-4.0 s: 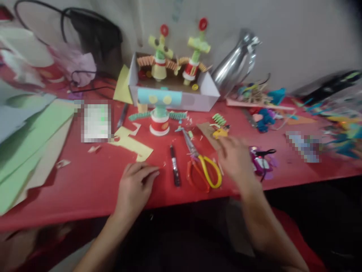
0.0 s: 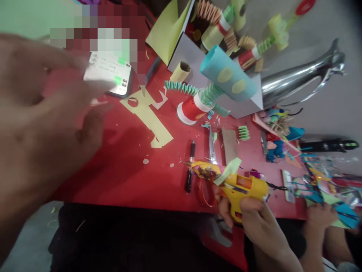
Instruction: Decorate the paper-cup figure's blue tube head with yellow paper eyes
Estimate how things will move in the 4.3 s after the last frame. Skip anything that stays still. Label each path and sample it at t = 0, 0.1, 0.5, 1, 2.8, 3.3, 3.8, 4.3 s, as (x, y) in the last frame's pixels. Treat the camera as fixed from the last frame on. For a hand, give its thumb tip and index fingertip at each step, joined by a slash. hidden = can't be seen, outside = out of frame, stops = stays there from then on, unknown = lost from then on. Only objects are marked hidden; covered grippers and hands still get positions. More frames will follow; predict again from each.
yellow hot glue gun: (240, 189) (248, 194) (276, 179) (265, 167) (240, 158) stops
small yellow paper circle: (172, 165) (172, 165) (172, 165) (172, 165) hidden (217, 139) (253, 133) (232, 84)
right hand: (240, 196)/(228, 223) (253, 204)/(231, 226) (268, 180)/(250, 197) (255, 169)/(247, 184) (298, 138)/(280, 139) (285, 150)/(283, 157) (272, 128)/(263, 134) (241, 89)/(236, 90)

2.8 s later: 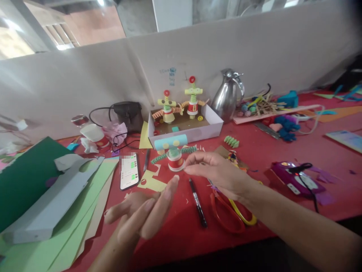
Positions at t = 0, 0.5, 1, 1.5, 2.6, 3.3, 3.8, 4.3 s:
small yellow paper circle: hidden (177, 182) (179, 173) (177, 144) (176, 143) hidden hidden hidden
right hand: (184, 169)/(186, 170) (178, 180)/(180, 182) (180, 168)/(182, 171) (181, 144)/(180, 145) (180, 143)/(180, 144) (177, 145)/(186, 131) stops

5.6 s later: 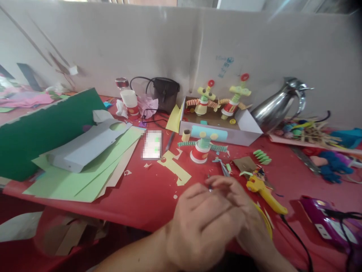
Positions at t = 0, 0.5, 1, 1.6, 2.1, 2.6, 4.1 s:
yellow hot glue gun: (261, 189) (261, 189) (261, 189) (263, 187) hidden hidden (211, 197)
right hand: (230, 188)/(217, 188) (198, 240)/(205, 262) (268, 199)/(272, 211) (268, 198)/(268, 186) unknown

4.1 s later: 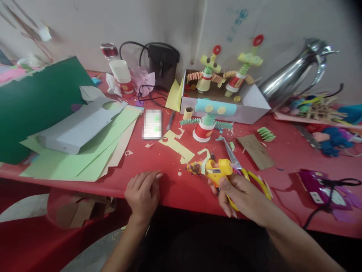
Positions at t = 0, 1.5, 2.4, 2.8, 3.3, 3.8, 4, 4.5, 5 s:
yellow hot glue gun: (218, 170) (208, 172) (207, 173) (214, 174) (226, 173) (244, 176) (244, 178) (242, 181) (239, 183)
small yellow paper circle: (179, 173) (179, 173) (179, 173) (185, 172) (188, 170) (199, 166) (200, 166) (197, 168) (196, 170)
left hand: (159, 176)/(160, 173) (161, 175)/(161, 174) (160, 175)/(160, 174) (160, 175)/(160, 174) (176, 175)/(179, 175) (181, 167)/(181, 169) (189, 167)/(189, 168) (197, 169)/(197, 171) (196, 169)/(197, 172)
right hand: (218, 178)/(227, 213) (202, 184)/(213, 198) (200, 186)/(217, 200) (208, 185)/(223, 201) (227, 183)/(239, 212) (249, 187)/(255, 220) (254, 191)/(260, 226) (256, 198)/(259, 224) (252, 200)/(257, 223)

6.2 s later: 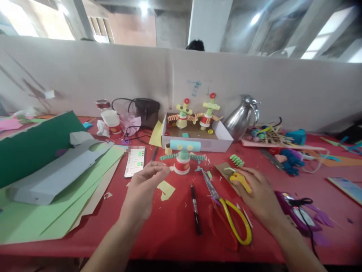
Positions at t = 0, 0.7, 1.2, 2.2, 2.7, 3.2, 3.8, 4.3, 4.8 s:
small yellow paper circle: (171, 168) (192, 181) (190, 179) (182, 148) (181, 147) (181, 146) (181, 146) hidden hidden
left hand: (169, 168)/(168, 172) (190, 180)/(190, 181) (184, 174)/(185, 176) (180, 149)/(178, 149) (180, 147)/(178, 150) (180, 147)/(179, 147) (180, 147)/(177, 151) (179, 145)/(179, 146) (181, 144)/(180, 145)
right hand: (239, 180)/(238, 174) (202, 179)/(200, 182) (197, 176)/(195, 179) (182, 149)/(182, 151) (182, 148)/(182, 150) (184, 148)/(183, 149) (184, 147)/(183, 149) (198, 145)/(198, 142) (193, 144)/(197, 140)

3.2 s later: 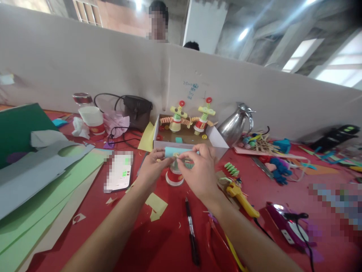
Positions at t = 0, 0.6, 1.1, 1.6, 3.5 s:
right hand: (181, 159)/(180, 159) (181, 157)/(180, 159) (197, 156)/(197, 152) (192, 155)/(196, 149) (215, 175)/(217, 169)

